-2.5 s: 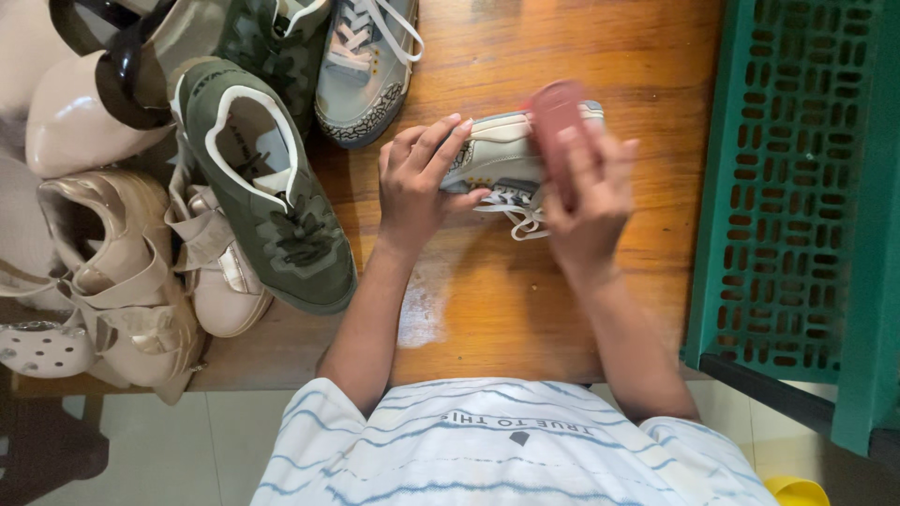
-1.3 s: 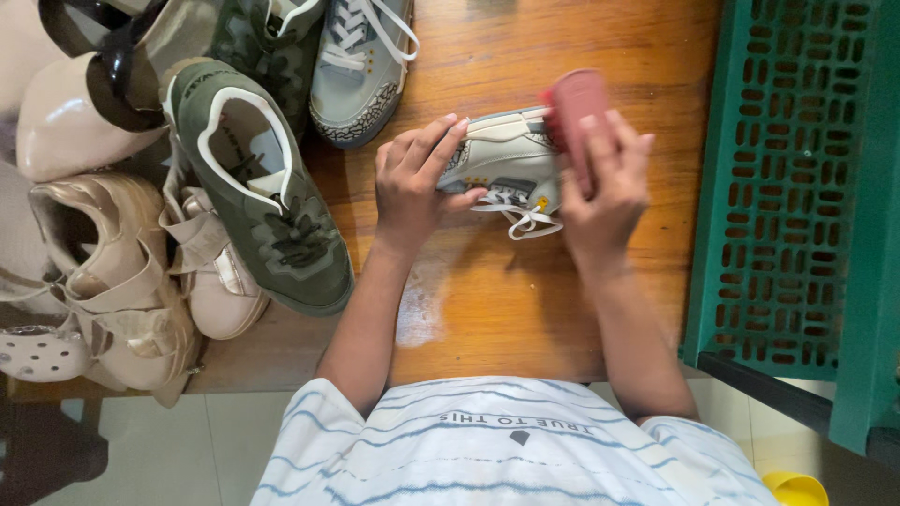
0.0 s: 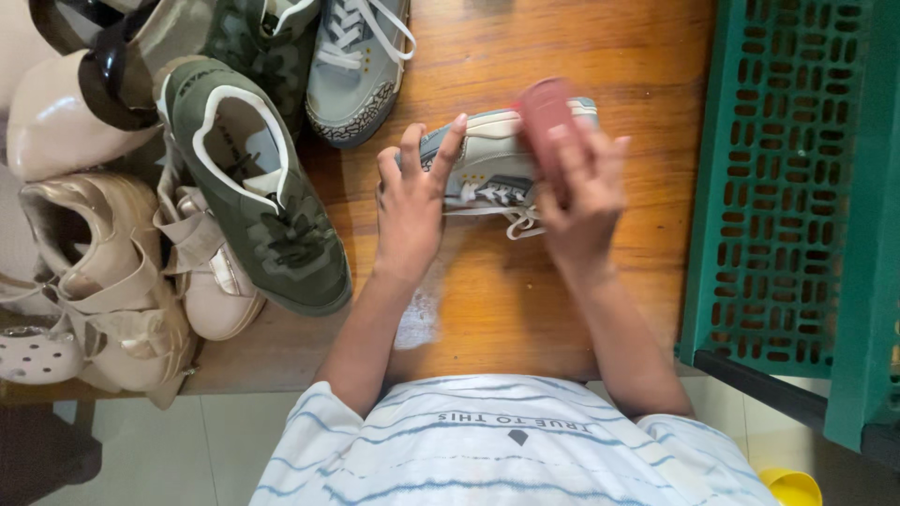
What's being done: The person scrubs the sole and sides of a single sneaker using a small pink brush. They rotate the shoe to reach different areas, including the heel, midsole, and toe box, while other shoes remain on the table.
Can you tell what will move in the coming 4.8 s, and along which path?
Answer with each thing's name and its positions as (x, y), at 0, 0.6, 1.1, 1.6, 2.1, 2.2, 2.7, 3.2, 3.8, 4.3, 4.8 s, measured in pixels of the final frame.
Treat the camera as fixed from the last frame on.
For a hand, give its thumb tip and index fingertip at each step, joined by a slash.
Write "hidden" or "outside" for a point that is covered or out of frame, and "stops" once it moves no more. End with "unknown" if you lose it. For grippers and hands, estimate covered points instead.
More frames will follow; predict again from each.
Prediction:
grey sneaker with white laces: (501, 157) (493, 157) (500, 156) (503, 157) (504, 157) (494, 158) (506, 150) (498, 150) (511, 125) (542, 108) (537, 139)
small pink scrub brush: (553, 134) (517, 149) (553, 132) (598, 121) (584, 122) (524, 141) (504, 159) (534, 147) (637, 149) (599, 162) (663, 153)
left hand: (417, 190)/(465, 118) (426, 205)/(460, 121) (415, 179)/(459, 128) (431, 179)/(468, 140) (435, 183)/(471, 148) (435, 187)/(468, 146) (436, 195)/(463, 144) (460, 211)/(458, 144) (450, 192)/(426, 127) (493, 185)/(465, 117) (471, 197)/(463, 133)
right hand: (544, 172)/(559, 131) (530, 186)/(535, 143) (550, 172)/(559, 126) (567, 153)/(588, 111) (563, 151)/(582, 109) (527, 181)/(534, 138) (516, 192)/(522, 145) (528, 185)/(537, 142) (622, 165)/(651, 135) (595, 193)/(614, 154) (642, 175)/(677, 151)

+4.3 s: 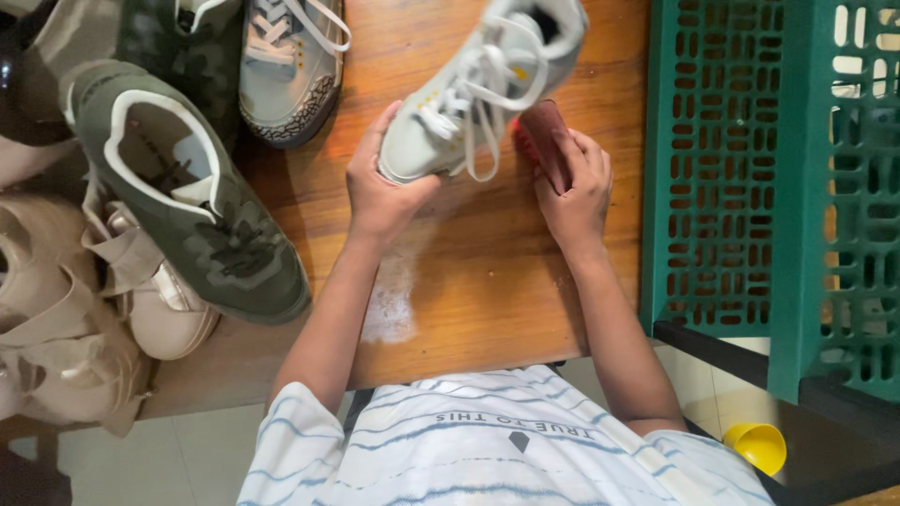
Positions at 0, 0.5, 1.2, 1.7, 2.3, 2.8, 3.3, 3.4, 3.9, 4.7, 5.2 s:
grey sneaker with white laces: (478, 91) (475, 124) (428, 144) (425, 146) (432, 147) (424, 147) (432, 145) stops
small pink scrub brush: (544, 143) (603, 130) (447, 134) (443, 139) (509, 111) (459, 132) (476, 122) (521, 107) (518, 106) (529, 104) (475, 123)
left hand: (436, 176)/(400, 107) (415, 190)/(397, 124) (399, 188)/(362, 129) (378, 170)/(363, 126) (375, 171)/(388, 140) (376, 172)/(388, 140) (378, 176)/(388, 142) (377, 176)/(389, 142) (377, 177)/(389, 143) (378, 177)/(388, 144) (389, 183)/(391, 142)
right hand: (544, 175)/(558, 134) (586, 154)/(617, 126) (464, 167)/(462, 121) (471, 166)/(468, 123) (494, 153)/(504, 108) (478, 166)/(479, 123) (490, 159)/(495, 114) (500, 144)/(513, 101) (510, 148)/(520, 100) (519, 144)/(528, 94) (486, 156)/(494, 113)

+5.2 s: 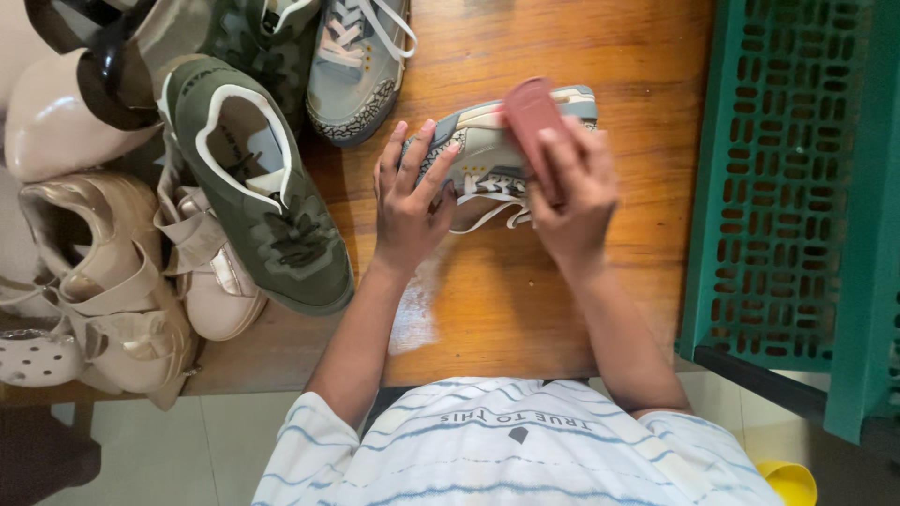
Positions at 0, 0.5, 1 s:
small pink scrub brush: (540, 136) (535, 137) (581, 117)
right hand: (545, 168)/(561, 128) (536, 172)/(543, 131) (570, 146)/(590, 104)

